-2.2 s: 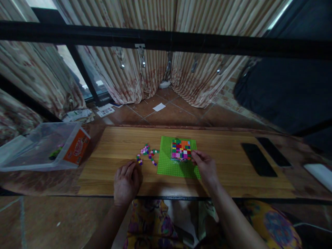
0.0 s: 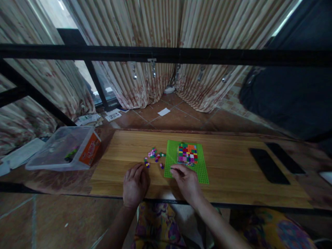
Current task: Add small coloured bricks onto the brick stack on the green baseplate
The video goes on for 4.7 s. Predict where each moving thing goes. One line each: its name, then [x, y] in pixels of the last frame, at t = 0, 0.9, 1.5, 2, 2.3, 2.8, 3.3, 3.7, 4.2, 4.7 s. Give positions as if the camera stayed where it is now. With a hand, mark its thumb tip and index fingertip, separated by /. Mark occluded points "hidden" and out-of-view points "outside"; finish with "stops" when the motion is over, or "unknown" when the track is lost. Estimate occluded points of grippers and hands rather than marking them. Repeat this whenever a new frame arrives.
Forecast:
small pink brick: [171, 168] [194, 162] [195, 161] [194, 161] [192, 160] hidden hidden hidden hidden hidden
small pale brick: hidden hidden hidden hidden hidden hidden hidden [157, 161] [167, 193] [198, 161]
left hand: [143, 173]/[145, 167] [143, 173]/[145, 166] [144, 173]/[145, 166] [144, 173]/[145, 166] [144, 173]/[144, 166] [143, 173]/[145, 167] [143, 173]/[145, 166] [143, 173]/[144, 166] [165, 191]/[163, 202] [151, 162]/[150, 165]
right hand: [172, 169]/[169, 169] [196, 161]/[194, 161] [199, 162]/[194, 162] [198, 163]/[193, 163] [198, 163]/[192, 162] [186, 179]/[180, 178] [166, 159]/[162, 155] [159, 162]/[156, 164] [168, 194]/[164, 196] [201, 161]/[198, 162]

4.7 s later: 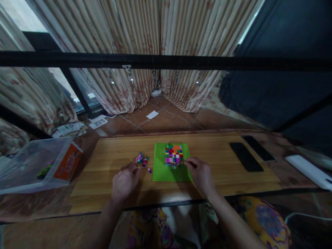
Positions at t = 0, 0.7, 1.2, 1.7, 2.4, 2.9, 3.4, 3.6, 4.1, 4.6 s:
green baseplate with multicoloured brick stack: [172, 162] [172, 162] [171, 160] [171, 160] [182, 171] stops
pile of small coloured bricks: [142, 161] [145, 163] [146, 160] [142, 159] hidden hidden hidden hidden [129, 167] [129, 167]
small pale brick: [184, 162] [180, 162] [179, 164] [180, 157] hidden hidden hidden hidden hidden hidden
left hand: [138, 168]/[137, 171] [155, 173]/[144, 153] [151, 162]/[150, 154] [139, 161]/[140, 159] [146, 158]/[147, 156] [135, 167]/[138, 165] [144, 170]/[140, 159] [142, 168]/[140, 160] [136, 164]/[132, 155] [191, 152]/[185, 152]
right hand: [187, 161]/[184, 162] [181, 161]/[183, 160] [180, 163]/[183, 157] [182, 157]/[181, 156] [188, 149]/[186, 149] [165, 154]/[166, 148] [169, 160]/[169, 150] [166, 161]/[167, 150] [206, 135]/[193, 135] [222, 159]/[215, 163]

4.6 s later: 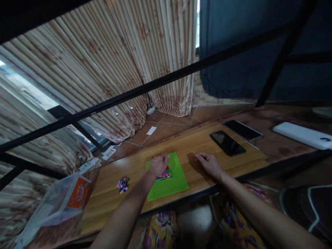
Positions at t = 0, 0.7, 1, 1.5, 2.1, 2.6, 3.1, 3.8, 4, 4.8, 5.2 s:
left hand: [169, 156]/[167, 157] [168, 155]/[165, 163] [167, 155]/[165, 163] [168, 147]/[167, 158] [158, 169]/[157, 157] [161, 172]/[158, 160] [160, 163]/[159, 162] [144, 160]/[154, 158] [141, 162]/[149, 158] [149, 159]/[153, 157] [165, 161]/[166, 155]
right hand: [195, 153]/[194, 159] [190, 160]/[187, 164] [188, 162]/[186, 166] [188, 161]/[186, 166] [177, 163]/[176, 153] [163, 168]/[163, 158] [162, 163]/[163, 158] [149, 158]/[153, 153] [144, 167]/[151, 156] [152, 157]/[155, 151] [160, 150]/[159, 149]

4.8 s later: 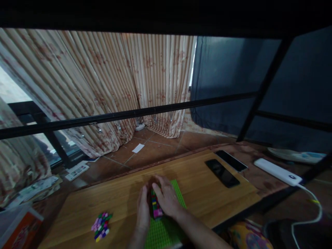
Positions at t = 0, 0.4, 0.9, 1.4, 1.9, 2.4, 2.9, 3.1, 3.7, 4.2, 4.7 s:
left hand: [146, 186]/[149, 184] [165, 189]/[165, 182] [166, 189]/[166, 181] [166, 178]/[164, 185] [156, 189]/[156, 184] [160, 210]/[157, 194] [159, 198]/[157, 194] [158, 195]/[157, 194] [150, 189]/[155, 192] [133, 195]/[145, 189] [134, 195]/[144, 190]
right hand: [154, 184]/[154, 176] [164, 176]/[159, 174] [164, 176]/[160, 177] [162, 189]/[167, 176] [164, 204]/[165, 186] [162, 208]/[163, 191] [160, 196]/[163, 193] [160, 194]/[163, 193] [158, 185]/[157, 191] [139, 201]/[145, 184] [144, 209]/[149, 189]

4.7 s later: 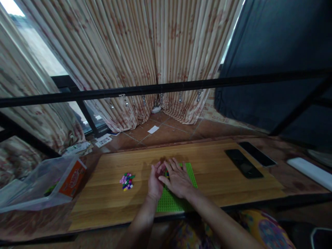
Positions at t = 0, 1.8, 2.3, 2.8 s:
green baseplate with multicoloured brick stack: [175, 186] [193, 197] [190, 196] [192, 177]
left hand: [153, 165]/[161, 163] [223, 229]/[196, 180] [210, 223]/[197, 180] [139, 180]/[129, 170]

